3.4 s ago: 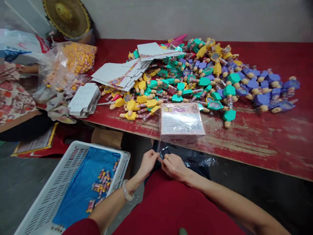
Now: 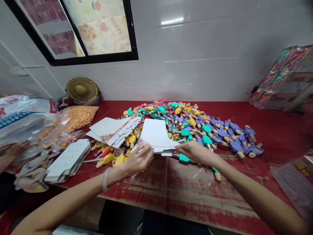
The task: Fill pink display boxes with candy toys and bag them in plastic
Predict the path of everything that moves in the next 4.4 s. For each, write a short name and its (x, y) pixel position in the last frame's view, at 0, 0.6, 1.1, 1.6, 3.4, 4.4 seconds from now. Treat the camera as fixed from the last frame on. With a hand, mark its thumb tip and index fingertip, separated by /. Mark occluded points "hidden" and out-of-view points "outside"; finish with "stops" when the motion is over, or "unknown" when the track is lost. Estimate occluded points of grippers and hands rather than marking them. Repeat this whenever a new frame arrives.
folding display box with white lid interior: (156, 136) (165, 133) (176, 143) (177, 152) (154, 147) (161, 149)
left hand: (149, 156)/(155, 153) (162, 145)/(157, 139) (169, 164)/(174, 166) (184, 170)/(173, 161) (162, 148)/(162, 144) (142, 155)/(141, 137)

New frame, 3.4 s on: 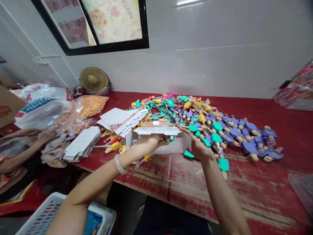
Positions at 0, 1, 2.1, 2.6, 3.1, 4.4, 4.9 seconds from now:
folding display box with white lid interior: (159, 139) (166, 141) (179, 154) (187, 133) (180, 130) (182, 126) (182, 126)
pink cardboard insert: (82, 142) (82, 142) (82, 142) (77, 140) (74, 130) (181, 159) (175, 157)
left hand: (168, 141)/(167, 136) (147, 145)/(146, 128) (193, 188)/(184, 169) (98, 137)/(95, 137) (69, 143)/(72, 141) (167, 158)/(165, 157) (160, 148)/(156, 151)
right hand: (184, 138)/(179, 130) (181, 139)/(183, 131) (198, 174)/(201, 166) (188, 163)/(192, 160) (182, 172)/(185, 168) (204, 157)/(196, 153) (191, 153)/(195, 155)

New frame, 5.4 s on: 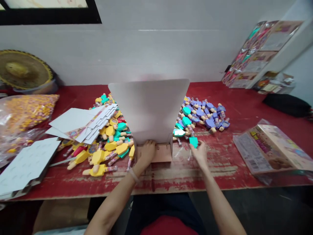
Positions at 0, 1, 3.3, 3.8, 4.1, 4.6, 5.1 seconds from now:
folding display box with white lid interior: (153, 121) (164, 119) (161, 120) (162, 118) (161, 117) (163, 118) (147, 125)
green candy toy: (194, 142) (153, 153) (144, 142) (145, 141) (144, 143) (145, 143) (138, 148)
left hand: (156, 146)/(155, 146) (170, 152)/(170, 149) (172, 154)/(169, 148) (172, 154)/(168, 146) (173, 154)/(169, 147) (172, 154)/(170, 151) (165, 156)/(160, 147)
right hand: (186, 143)/(193, 139) (157, 153)/(155, 148) (147, 145)/(148, 146) (150, 142)/(151, 144) (149, 144)/(151, 146) (149, 142)/(147, 142) (185, 136)/(183, 130)

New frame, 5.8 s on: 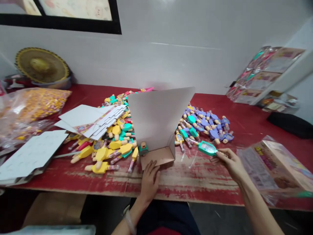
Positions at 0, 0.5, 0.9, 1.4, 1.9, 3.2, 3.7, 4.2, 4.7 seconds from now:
folding display box with white lid interior: (156, 129) (162, 126) (163, 127) (161, 131) (162, 127) (89, 169) (125, 141) (142, 127) (135, 127)
pink cardboard insert: (157, 157) (157, 157) (157, 157) (157, 157) (157, 157) (141, 204) (140, 170) (145, 163) (146, 160)
green candy toy: (143, 149) (143, 149) (143, 149) (143, 149) hidden (113, 204) (122, 166) hidden hidden
green candy toy: (207, 148) (173, 152) (147, 156) (149, 156) (149, 156) (116, 210) (124, 173) (137, 159) (135, 157)
green candy toy: hidden hidden hidden hidden (188, 150) (119, 227) (127, 181) (139, 164) (136, 164)
yellow candy toy: hidden hidden hidden hidden hidden hidden (166, 153) (148, 153) (139, 149)
left hand: (158, 172)/(160, 165) (145, 142)/(146, 139) (147, 144)/(148, 142) (146, 143)/(146, 141) (150, 148)/(146, 143) (104, 195)/(97, 205) (116, 160)/(113, 167) (133, 148)/(125, 144) (132, 148)/(125, 146)

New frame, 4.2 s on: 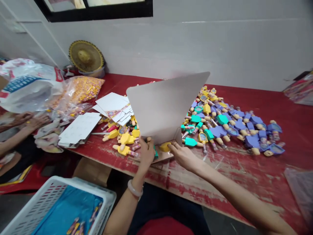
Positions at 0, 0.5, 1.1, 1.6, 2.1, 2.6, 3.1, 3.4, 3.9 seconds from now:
folding display box with white lid interior: (162, 119) (156, 118) (160, 117) (159, 116) (160, 117) (156, 119) (121, 126) (146, 120) (157, 116)
pink cardboard insert: (162, 156) (163, 153) (166, 149) (160, 152) (165, 151) (171, 149) (160, 147) (162, 146) (160, 151)
green candy toy: hidden hidden hidden hidden hidden hidden (137, 149) (144, 143) hidden
green candy toy: (155, 150) (153, 148) (153, 147) (153, 148) (154, 149) (153, 148) (143, 151) (148, 146) hidden
green candy toy: (156, 155) (154, 154) (155, 153) (155, 154) (155, 154) (153, 155) (145, 160) (148, 153) hidden
yellow candy toy: (166, 147) (156, 140) (159, 138) (158, 139) (158, 141) (157, 140) (146, 142) (150, 138) hidden
yellow candy toy: (202, 137) (202, 137) (207, 143) (169, 143) (167, 146) (159, 146) (149, 149) (154, 144) hidden
yellow candy toy: hidden hidden hidden hidden hidden hidden (183, 123) (188, 130) (189, 139)
left hand: (152, 139)/(144, 133) (151, 139)/(144, 135) (151, 139)/(145, 135) (150, 139)/(144, 134) (151, 140)/(144, 134) (149, 139)/(143, 137) (137, 146)/(131, 148) (142, 138)/(136, 138) (148, 136)/(140, 128)
right hand: (175, 153)/(168, 149) (168, 136)/(165, 133) (196, 145)/(205, 138) (163, 148)/(170, 143) (161, 146)/(169, 140) (158, 151)/(160, 141) (175, 126)/(178, 126) (186, 133)/(189, 133) (187, 142)/(189, 133)

